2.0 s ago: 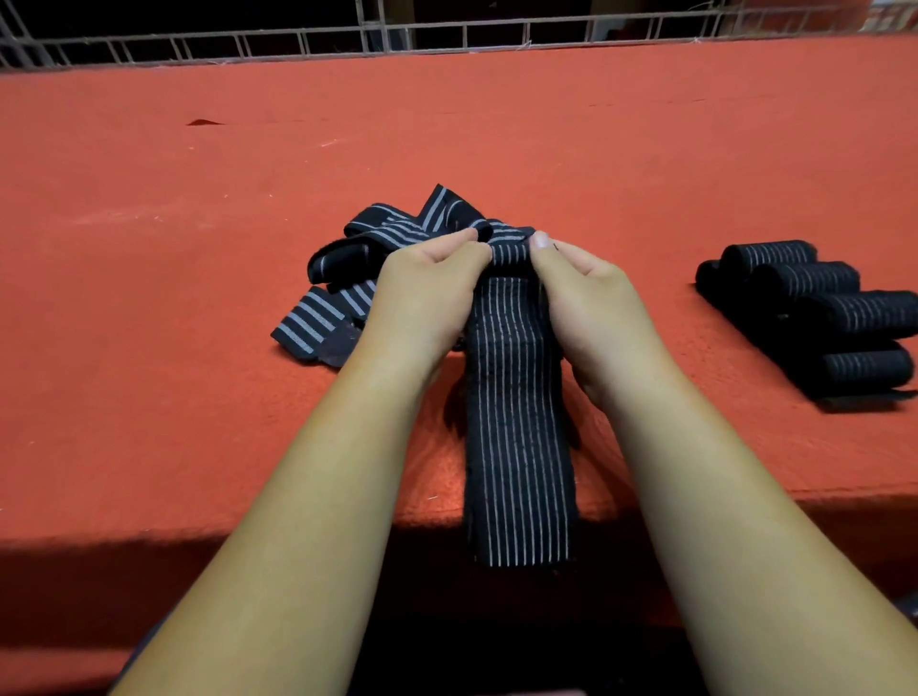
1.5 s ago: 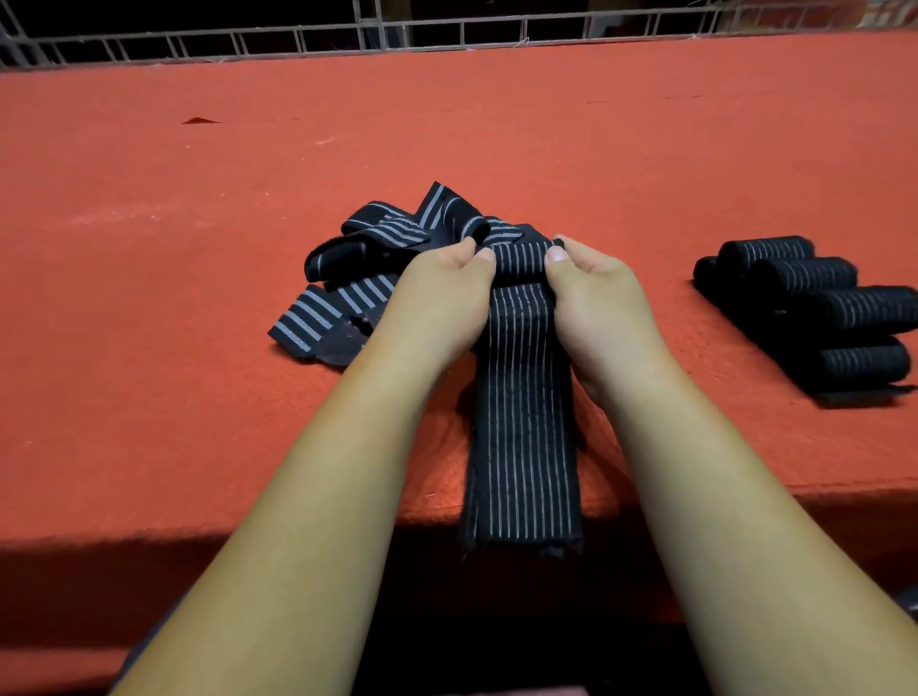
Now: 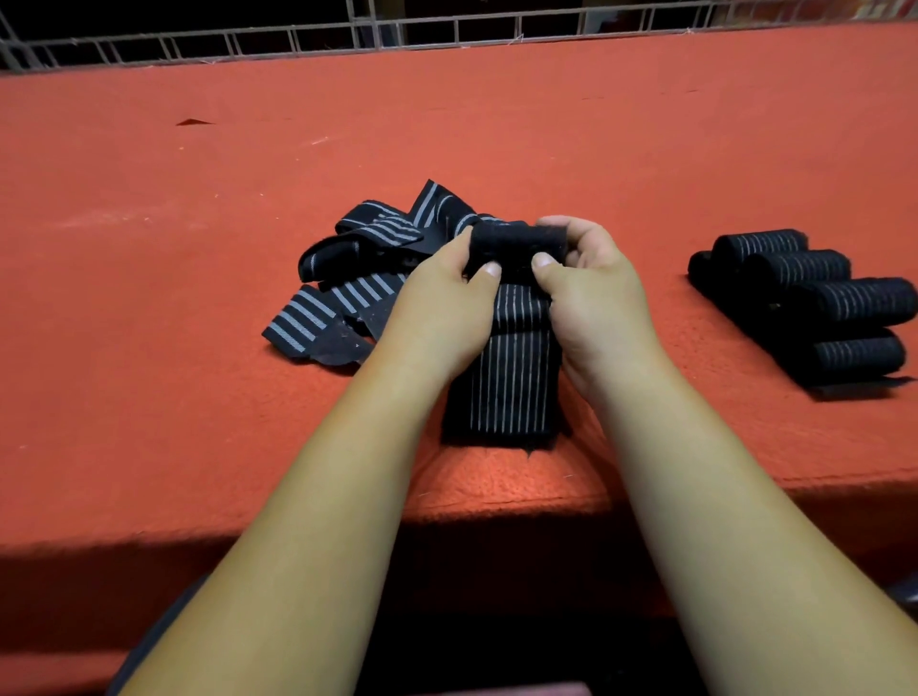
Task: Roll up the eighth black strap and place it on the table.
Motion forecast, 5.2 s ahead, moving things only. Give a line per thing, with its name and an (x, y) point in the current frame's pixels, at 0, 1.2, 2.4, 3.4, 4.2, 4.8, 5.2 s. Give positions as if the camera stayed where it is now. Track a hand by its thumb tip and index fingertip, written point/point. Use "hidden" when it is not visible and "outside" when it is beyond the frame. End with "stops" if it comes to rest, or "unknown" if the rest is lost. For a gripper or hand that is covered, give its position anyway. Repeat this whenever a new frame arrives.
black strap with thin white stripes: (512, 323) (507, 321) (520, 290) (524, 271) (565, 275) (646, 263) (759, 220)
left hand: (495, 266)/(521, 232) (508, 222)/(512, 270) (497, 249)/(509, 286) (506, 286)/(508, 246) (547, 253)/(569, 271) (661, 289)/(664, 271) (782, 235)/(789, 226)
right hand: (540, 271)/(534, 232) (543, 297)/(534, 238) (544, 242)/(532, 238) (550, 245)/(528, 259) (603, 229)/(584, 263) (714, 252)/(694, 223) (858, 211)/(841, 181)

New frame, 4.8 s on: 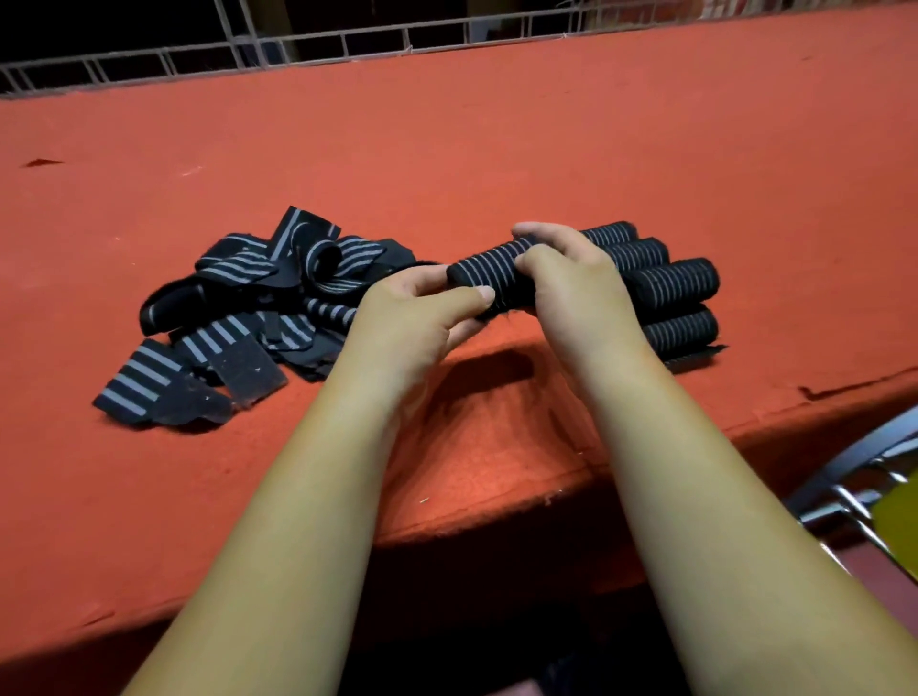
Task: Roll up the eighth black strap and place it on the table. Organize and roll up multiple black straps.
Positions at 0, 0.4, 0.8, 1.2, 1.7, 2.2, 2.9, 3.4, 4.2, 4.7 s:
black strap with thin white stripes: (495, 270) (587, 217) (642, 230) (636, 250) (668, 245) stops
black wrist wrap with grey stripes: (222, 344) (222, 344) (222, 344) (222, 344) (222, 344) (222, 344) (222, 344) (236, 354) (210, 281) (176, 297)
left hand: (485, 299)/(487, 281) (579, 235)/(584, 227) (636, 237)/(613, 235) (634, 246)/(610, 248) (533, 249)/(542, 250) (354, 265)/(378, 255) (225, 353)/(229, 325) (228, 375)/(224, 320) (162, 311)/(198, 303) (116, 235)/(136, 306)
right hand: (524, 259)/(508, 232) (636, 207)/(621, 181) (693, 208)/(680, 196) (684, 235)/(676, 226) (614, 204)/(596, 193) (421, 240)/(401, 234) (286, 341)/(248, 340) (254, 357)/(241, 335) (291, 305)/(247, 291) (224, 306)/(190, 304)

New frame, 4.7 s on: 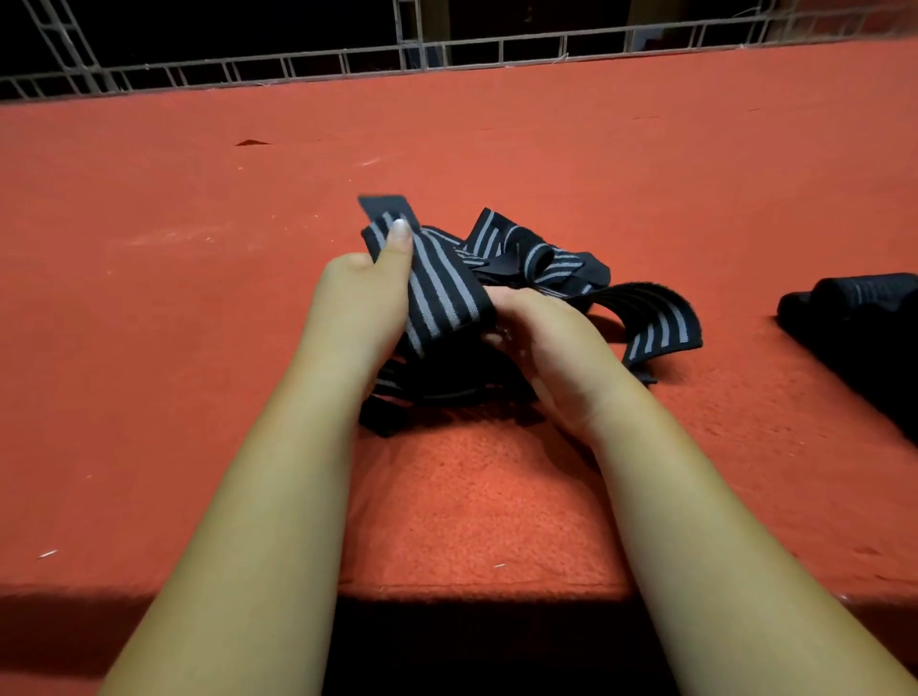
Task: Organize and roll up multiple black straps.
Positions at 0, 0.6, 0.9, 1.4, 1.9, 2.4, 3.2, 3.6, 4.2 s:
black wrist wrap with grey stripes: (435, 287) (521, 281) (589, 260) (665, 326) (626, 373) (652, 446) (686, 438) (695, 444) (638, 308)
left hand: (402, 220)/(397, 289) (487, 376)/(486, 330) (429, 352)/(451, 264) (471, 337)/(508, 288) (490, 287)/(543, 255) (528, 329)/(568, 295) (540, 286)/(547, 278) (588, 278)/(582, 278) (480, 201)/(482, 214)
right hand: (480, 304)/(443, 295) (559, 241)/(537, 272) (611, 215)/(587, 199) (627, 232)/(598, 205) (610, 307)/(560, 331) (558, 316)/(551, 331) (601, 271)/(594, 263) (586, 274)/(603, 271) (606, 345)/(611, 357)

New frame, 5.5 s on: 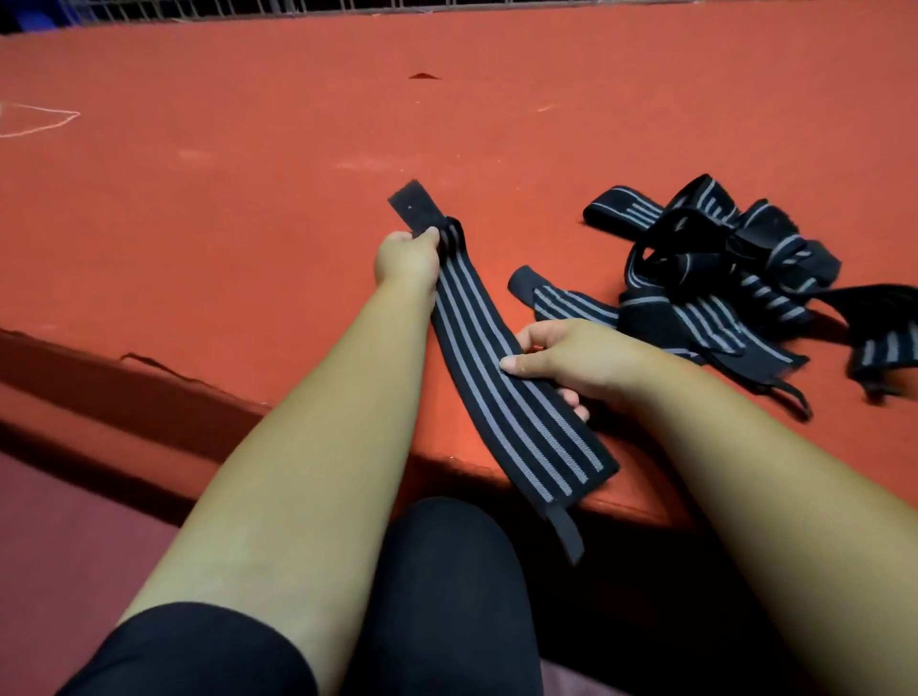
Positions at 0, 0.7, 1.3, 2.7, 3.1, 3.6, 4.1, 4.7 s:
black wrist wrap with grey stripes: (495, 370) (497, 392) stops
black wrist wrap with grey stripes: (610, 313) (626, 328) (675, 305) outside (821, 359) (643, 416) (584, 393) (575, 364)
left hand: (432, 234)/(427, 243) (543, 334)/(555, 290) (614, 329)/(590, 322) outside (671, 28)/outside (568, 150)/(553, 138) (519, 174)/(508, 173) (509, 197)/(502, 199)
right hand: (508, 366)/(516, 375) (581, 367)/(597, 361) (710, 323)/(691, 340) (875, 179)/(808, 204) (756, 369)/(708, 337) (649, 420)/(602, 383) (610, 402)/(569, 362) (542, 346)/(586, 333)

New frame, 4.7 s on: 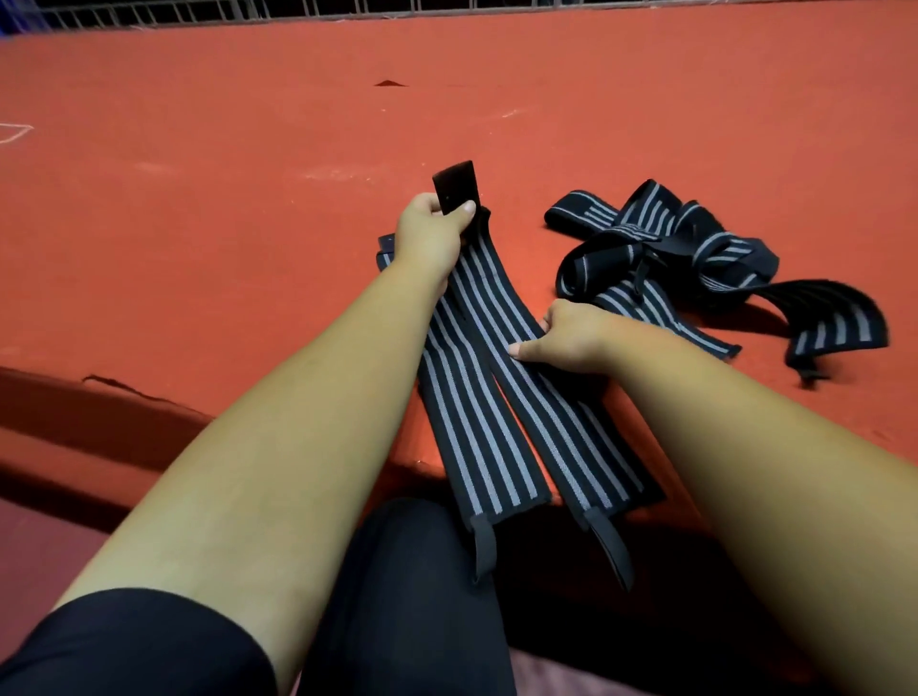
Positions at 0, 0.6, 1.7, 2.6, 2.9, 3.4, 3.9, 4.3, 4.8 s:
black wrist wrap with grey stripes: (534, 366) (533, 386) (536, 395) stops
black wrist wrap with grey stripes: (653, 306) (653, 306) (694, 304) (750, 339) (776, 346) (752, 301) (827, 279) (651, 319) (563, 324)
left hand: (468, 207)/(461, 208) (450, 253)/(433, 236) (694, 310)/(678, 300) (735, 299)/(760, 308) (827, 281)/(812, 277) (715, 225)/(733, 244) (716, 147)/(706, 157) (620, 137)/(589, 119) (546, 145)/(548, 142)
right hand: (505, 350)/(548, 335) (503, 344)/(547, 318) (713, 331)/(699, 327) (794, 314)/(797, 298) (855, 252)/(891, 262) (880, 169)/(916, 194) outside/(867, 190) (839, 238)/(784, 290) (650, 364)/(650, 367)

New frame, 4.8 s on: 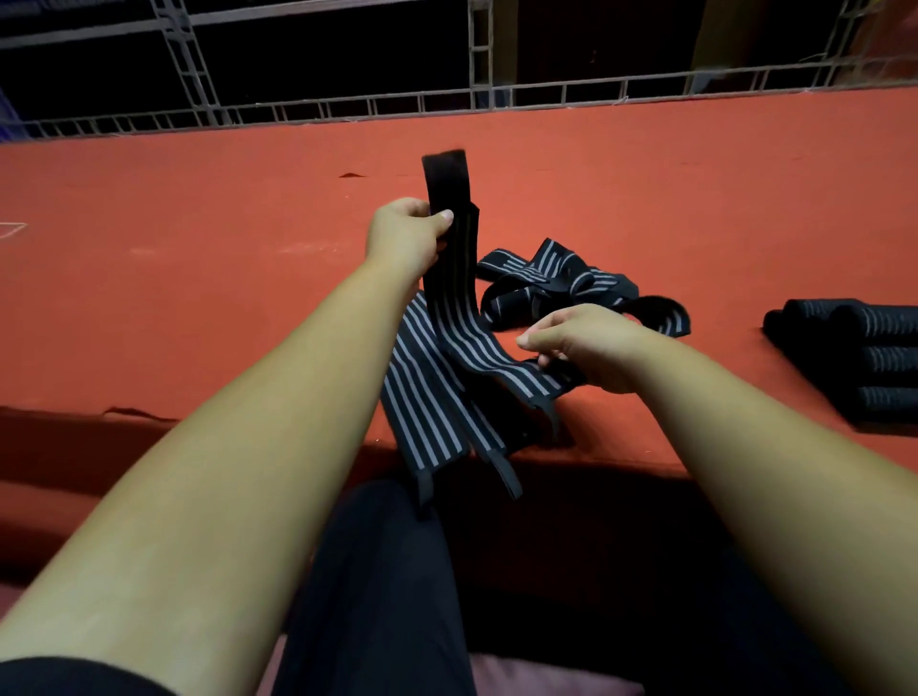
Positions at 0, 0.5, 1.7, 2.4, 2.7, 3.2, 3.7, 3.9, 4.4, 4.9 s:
black wrist wrap with grey stripes: (466, 395) (466, 395) (466, 395) (440, 351) (438, 301) (523, 247) (535, 219) (541, 224) (554, 212) (674, 94)
black wrist wrap with grey stripes: (466, 327) (436, 337) (476, 398) (444, 348) (439, 302) (519, 254) (525, 241) (528, 244) (540, 233) (627, 150)
left hand: (445, 218)/(446, 217) (405, 237)/(405, 237) (393, 289)/(394, 289) (388, 232)/(386, 221) (411, 172)/(411, 162) (509, 40)/(511, 35) outside outside outside outside
right hand: (520, 346)/(524, 349) (501, 385)/(491, 404) (413, 313)/(429, 296) (439, 215)/(426, 227) (437, 178)/(437, 188) (556, 56)/(552, 69) outside outside outside outside

